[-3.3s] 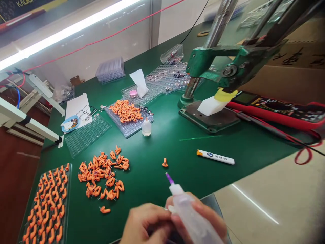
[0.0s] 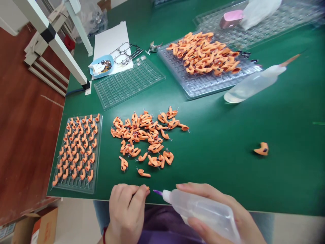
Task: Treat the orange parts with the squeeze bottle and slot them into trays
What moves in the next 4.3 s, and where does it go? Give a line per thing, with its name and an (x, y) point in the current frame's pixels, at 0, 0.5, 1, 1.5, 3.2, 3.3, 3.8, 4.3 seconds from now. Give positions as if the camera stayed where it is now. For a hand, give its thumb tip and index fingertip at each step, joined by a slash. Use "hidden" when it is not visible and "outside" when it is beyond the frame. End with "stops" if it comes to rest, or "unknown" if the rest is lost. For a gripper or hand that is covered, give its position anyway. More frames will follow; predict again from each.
clear squeeze bottle with purple nozzle: (202, 212) (202, 211) (211, 212) (212, 225) (227, 240) (224, 237) (214, 233) (247, 227)
crumpled white tissue: hidden hidden hidden (179, 214) hidden hidden hidden outside
curved orange plastic part: (147, 189) (147, 189) (147, 189) (176, 223) (189, 236) (190, 238) outside (188, 235)
left hand: (141, 192)/(147, 187) (141, 192)/(147, 188) (142, 192)/(147, 189) (175, 219)/(174, 219) (184, 232)/(186, 229) (187, 234)/(189, 232) (187, 238)/(190, 237) (175, 229)/(184, 227)
right hand: (182, 210)/(178, 190) (183, 209)/(179, 189) (192, 212)/(183, 188) (188, 219)/(190, 196) (205, 239)/(205, 214) (204, 238)/(202, 208) (202, 235)/(189, 204) (216, 224)/(221, 192)

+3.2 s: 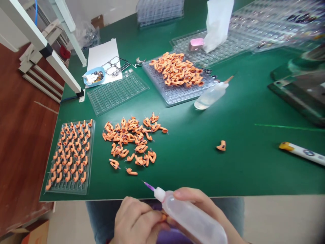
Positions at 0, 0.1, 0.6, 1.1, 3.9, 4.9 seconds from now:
clear squeeze bottle with purple nozzle: (192, 218) (190, 216) (183, 214) (204, 206) (205, 190) (178, 196)
crumpled white tissue: hidden hidden hidden (190, 227) (183, 190) hidden
curved orange plastic part: (164, 218) (164, 218) (166, 224) (164, 217) (55, 186) (55, 186)
curved orange plastic part: (132, 172) (132, 172) (132, 172) (132, 172) (132, 175) (136, 182)
left hand: (162, 217)/(164, 216) (163, 218)/(165, 216) (164, 222)/(167, 221) (156, 216)/(162, 214) (125, 179)/(134, 173) (130, 186)/(136, 181)
right hand: (176, 220)/(178, 200) (176, 219)/(175, 196) (174, 217)/(167, 194) (183, 205)/(189, 182) (182, 194)/(191, 173) (168, 196)/(162, 182)

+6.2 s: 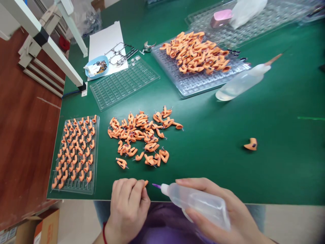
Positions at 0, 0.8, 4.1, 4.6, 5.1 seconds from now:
clear squeeze bottle with purple nozzle: (197, 203) (201, 209) hidden (237, 203) (225, 212)
crumpled white tissue: hidden hidden hidden (213, 212) (205, 228)
curved orange plastic part: (146, 183) (173, 216) (67, 186) stops
curved orange plastic part: (122, 162) (122, 162) (124, 166) (124, 171) (140, 185)
left hand: (139, 187)/(146, 183) (165, 215)/(172, 215) (123, 167)/(123, 173) (121, 175)/(124, 169) (132, 187)/(138, 184)
right hand: (185, 201)/(178, 185) (183, 210)/(183, 185) unknown

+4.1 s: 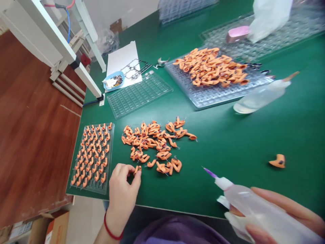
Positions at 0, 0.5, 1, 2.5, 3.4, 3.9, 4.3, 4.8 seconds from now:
clear squeeze bottle with purple nozzle: hidden (259, 219) (243, 224) (219, 224) (219, 224) (227, 232) (230, 239) (233, 216)
crumpled white tissue: hidden (231, 225) (220, 237) hidden hidden hidden hidden (217, 233)
curved orange plastic part: (138, 169) (138, 174) (153, 188) (161, 192) (186, 217) (191, 222) (191, 225) (189, 221)
left hand: (136, 170)/(136, 176) (135, 177)/(138, 172) (145, 190)/(151, 187) (154, 194)/(161, 192) (181, 216)/(184, 215) (188, 222)/(189, 221) (186, 223)/(190, 223) (183, 218)/(187, 218)

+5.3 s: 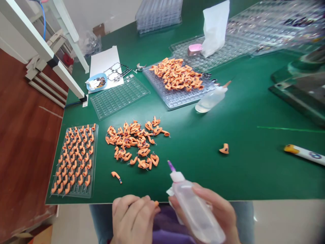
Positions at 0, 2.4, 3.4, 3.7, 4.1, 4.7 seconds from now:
clear squeeze bottle with purple nozzle: (196, 211) hidden (182, 200) (186, 202) (189, 206) (191, 207)
curved orange plastic part: (156, 203) (75, 191) stops
curved orange plastic part: (116, 175) (116, 179) (151, 203) (154, 206) (159, 210) (162, 211)
left hand: (150, 205)/(154, 203) (109, 181)/(118, 173) (155, 207)/(154, 205) (157, 205)/(157, 206) (159, 209)/(159, 211) (164, 211)/(162, 209)

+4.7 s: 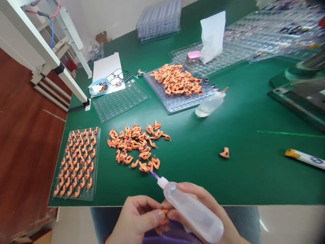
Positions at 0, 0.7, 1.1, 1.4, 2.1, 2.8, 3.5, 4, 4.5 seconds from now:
clear squeeze bottle with purple nozzle: (193, 210) (195, 209) (190, 208) (189, 209) (190, 209) (185, 203) (191, 213) (196, 220) (186, 213)
curved orange plastic part: (164, 213) (144, 186) (145, 186) (146, 186) (146, 186) (160, 202) (165, 211) (165, 214) hidden
left hand: (166, 214)/(164, 213) (138, 190)/(144, 186) (139, 191)/(145, 187) (140, 191)/(145, 186) (141, 191)/(144, 186) (152, 206)/(158, 202) (159, 213)/(165, 211) stops
right hand: (179, 212)/(175, 189) (181, 212)/(178, 186) (177, 210)/(174, 189) (177, 208)/(173, 189) (178, 208)/(173, 190) (167, 204)/(168, 184) (172, 212)/(174, 192) (179, 218)/(176, 200) (171, 208)/(177, 198)

